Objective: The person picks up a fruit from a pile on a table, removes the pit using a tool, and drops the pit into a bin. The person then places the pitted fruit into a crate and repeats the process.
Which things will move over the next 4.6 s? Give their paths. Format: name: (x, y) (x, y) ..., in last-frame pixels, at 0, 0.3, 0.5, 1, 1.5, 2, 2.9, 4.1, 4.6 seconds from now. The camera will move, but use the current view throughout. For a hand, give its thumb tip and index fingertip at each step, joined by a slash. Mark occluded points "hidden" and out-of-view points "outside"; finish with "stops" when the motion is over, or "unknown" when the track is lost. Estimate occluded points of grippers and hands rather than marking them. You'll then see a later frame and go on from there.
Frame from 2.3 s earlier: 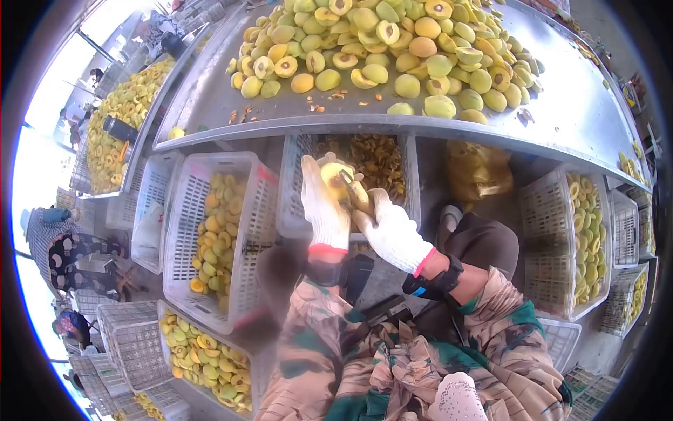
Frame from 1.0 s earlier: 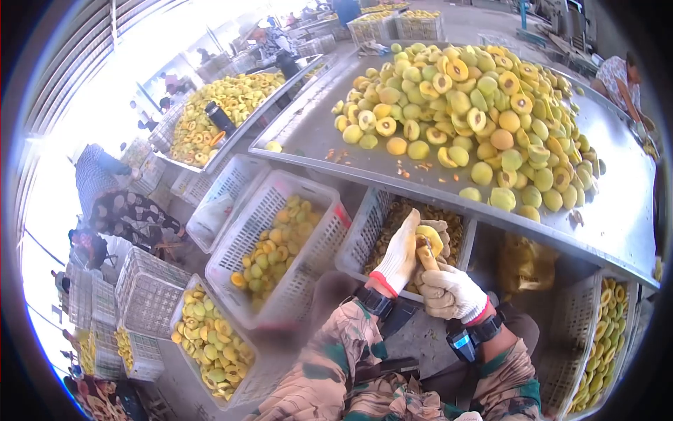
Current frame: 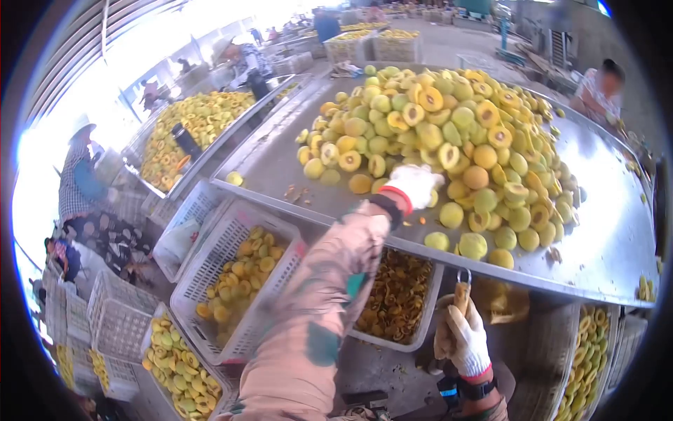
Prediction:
wooden-handled pitting tool: (462, 295) (460, 292) (450, 291) (374, 292) (374, 288) (373, 296) (372, 301) (372, 306) (374, 307)
yellow-green peach half: (419, 193) (417, 190) (416, 188) (352, 273) (365, 271) (369, 275) (366, 279) (371, 284) (364, 287)
left hand: (428, 197)/(437, 181) (425, 199)/(427, 191) (420, 192)/(412, 176) (327, 248)/(362, 251) (341, 254)/(364, 253) (350, 258)/(366, 259) (346, 266)/(362, 267) (357, 274)/(366, 271) (347, 262)/(369, 269)
right hand: (451, 309)/(443, 304) (448, 306)/(441, 299) (439, 306)/(432, 297) (364, 312)/(367, 305) (366, 307)/(377, 300) (364, 315)/(375, 307) (364, 321)/(369, 313) (363, 328)/(363, 322) (367, 330)/(367, 323)

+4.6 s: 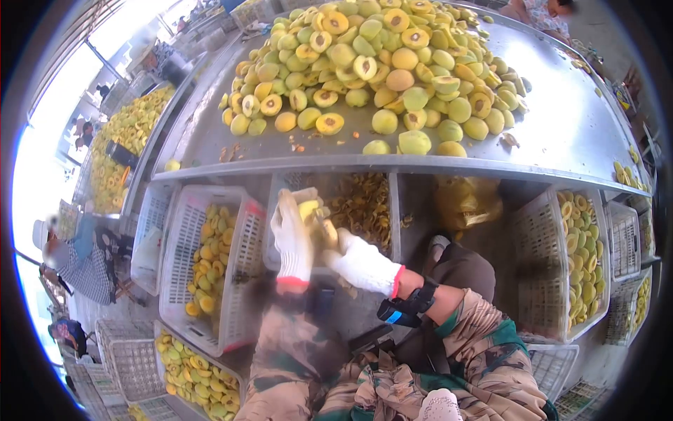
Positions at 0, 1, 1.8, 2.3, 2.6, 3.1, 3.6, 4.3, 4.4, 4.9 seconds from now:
wooden-handled pitting tool: (327, 230) (328, 218) (325, 235) (323, 234) (324, 240) (320, 240) (341, 226) (362, 193) (349, 203) (334, 213)
yellow peach half: (329, 123) (329, 123) (329, 123) (329, 123) (329, 123) (329, 123) (329, 123) (313, 142) (314, 173) (322, 194)
left hand: (284, 192)/(311, 194) (270, 197)/(299, 186) (287, 187)/(318, 198) (281, 194)/(313, 196) (282, 193)/(315, 196) (295, 188)/(330, 198) (239, 165)/(225, 153) (312, 127)/(323, 126) (288, 151)/(324, 155) (294, 180)/(319, 179)
right hand: (328, 256)/(328, 250) (323, 241)/(330, 232) (320, 259)/(328, 263) (321, 258)/(321, 260) (315, 263)/(321, 261) (324, 261)/(323, 262) (338, 248)/(348, 255) (355, 218)/(356, 220) (343, 226)/(347, 229) (333, 233)/(343, 222)

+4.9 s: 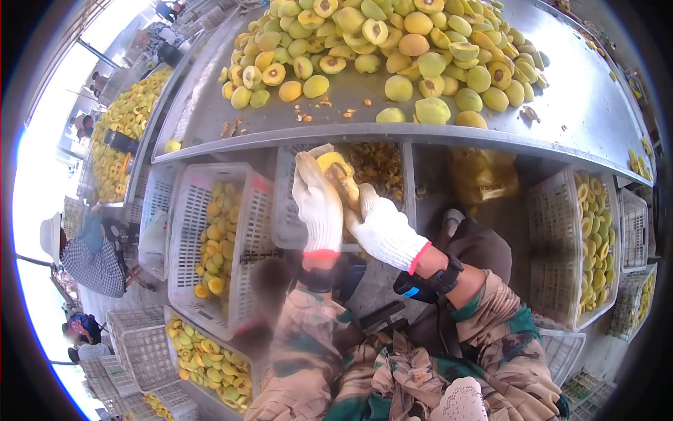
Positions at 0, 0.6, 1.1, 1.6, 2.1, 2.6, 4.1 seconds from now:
wooden-handled pitting tool: (347, 187) (345, 206) (334, 218) (354, 213) (470, 147) (444, 139) (345, 185)
yellow peach half: (333, 167) (334, 183) (325, 195) (226, 223) hidden hidden hidden
large green peach half: (432, 112) (432, 112) (432, 112) (432, 112) (440, 108) (385, 144) (326, 173)
left hand: (301, 153)/(329, 150) (296, 162)/(337, 168) (292, 167)/(333, 182) (224, 208)/(217, 201) (446, 110)/(438, 92) (371, 123)/(392, 112) (287, 149)/(329, 147)
right hand: (346, 210)/(357, 197) (347, 232)/(348, 235) (336, 236)/(345, 241) (354, 237)/(361, 240) (461, 171)/(455, 176) (429, 154)/(420, 155) (344, 208)/(358, 194)

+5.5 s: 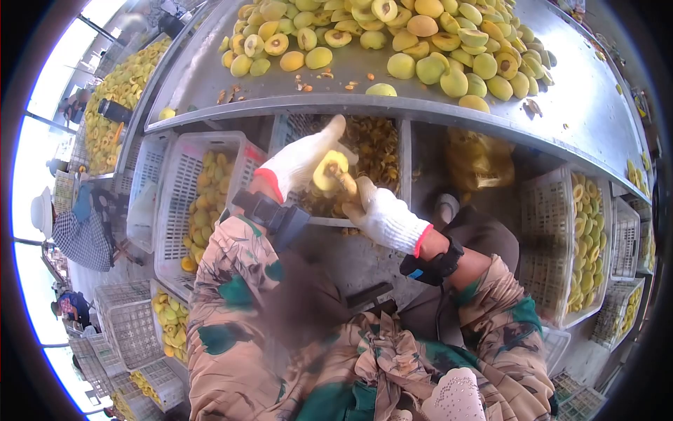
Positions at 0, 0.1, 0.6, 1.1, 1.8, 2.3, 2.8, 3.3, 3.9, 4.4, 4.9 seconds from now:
wooden-handled pitting tool: (348, 185) (352, 168) (349, 179) (346, 180) (373, 166) (463, 120) (465, 123) (469, 112) (489, 113) (514, 115) (513, 116)
large green peach half: (330, 171) (336, 150) (341, 160) (343, 155) hidden hidden hidden hidden hidden hidden hidden
round yellow-green peach half: (401, 65) (401, 65) (401, 65) (401, 65) (401, 65) (401, 65) (401, 65) (401, 65) (401, 65) (401, 65) (403, 87)
left hand: (334, 123)/(348, 159) (317, 108)/(349, 138) (320, 121)/(355, 144) (316, 116)/(353, 137) (245, 126)/(226, 113) (383, 67)/(367, 60) (365, 60)/(354, 52) (408, 63)/(396, 61) (405, 60)/(402, 59) (460, 97)/(437, 82) (420, 78)/(406, 71)
right hand: (346, 205)/(358, 194) (346, 193)/(358, 188) (347, 201)/(346, 207) (342, 206)/(342, 205) (375, 189)/(383, 200) (454, 137)/(450, 146) (456, 140)/(450, 148) (455, 127)/(448, 135) (473, 126)/(467, 131) (498, 120)/(496, 125) (497, 122)/(494, 125)

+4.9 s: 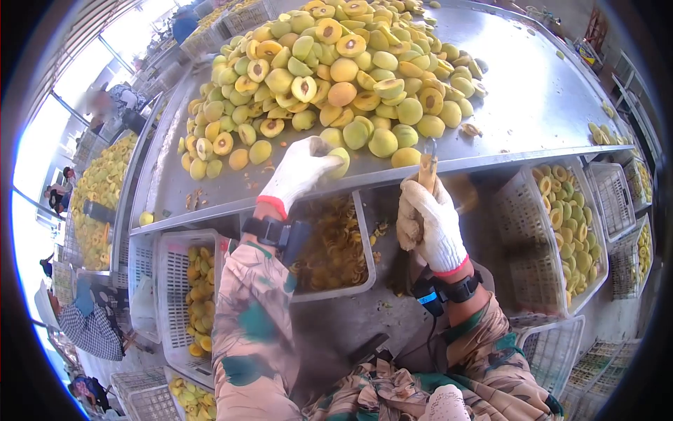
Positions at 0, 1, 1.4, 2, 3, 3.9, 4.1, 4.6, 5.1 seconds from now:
wooden-handled pitting tool: (427, 171) (432, 169) (340, 216) (322, 233) (312, 251) (295, 261) (301, 263) (330, 232) (328, 226)
round yellow-green peach half: (336, 162) (331, 142) (307, 198) (304, 216) (304, 225) (251, 250) hidden hidden hidden
left hand: (339, 159)/(329, 153) (337, 149)/(323, 128) (274, 189)/(307, 180) (277, 207)/(299, 196) (271, 214)/(306, 212) (217, 243)/(240, 241) (193, 245)/(180, 242) (261, 161)/(264, 142) (253, 160)/(250, 145)
right hand: (410, 185)/(411, 187) (414, 182)/(413, 185) (334, 239)/(334, 235) (319, 259)/(324, 253) (315, 276)/(324, 282) (303, 284)/(312, 286) (305, 285)/(320, 288) (325, 254)/(332, 256) (321, 248)/(325, 248)

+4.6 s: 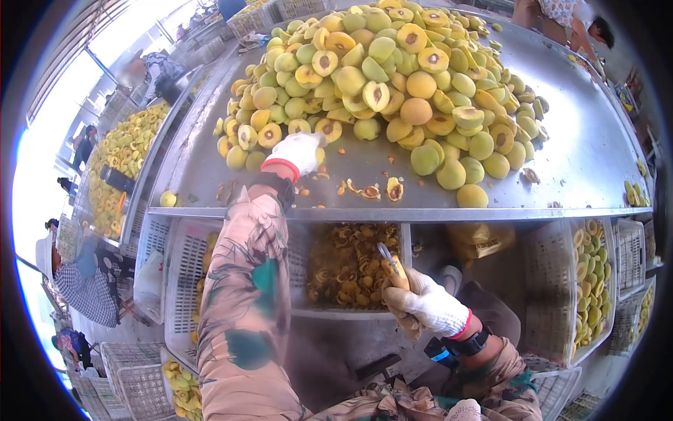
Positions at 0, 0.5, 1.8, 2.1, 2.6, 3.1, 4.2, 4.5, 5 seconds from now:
wooden-handled pitting tool: (394, 269) (394, 264) (437, 227) (368, 257) (339, 278) (339, 287) (354, 288) (361, 207) (328, 166)
yellow-green peach half: (318, 156) (318, 162) (404, 241) (332, 256) (323, 265) (321, 269) (255, 274) (195, 303) hidden
left hand: (314, 165)/(320, 144) (312, 167)/(308, 147) (405, 234)/(408, 206) (292, 241)/(327, 227) (293, 243)/(324, 243) (281, 250)/(317, 243) (225, 260)/(253, 252) (175, 287)/(182, 289) (186, 214)/(189, 210)
right hand: (387, 293)/(390, 293) (385, 287)/(385, 285) (422, 242)/(415, 245) (359, 275)/(365, 261) (337, 298)/(352, 287) (334, 310)/(336, 311) (350, 315)/(356, 311) (364, 228)/(381, 211) (345, 161)/(332, 153)

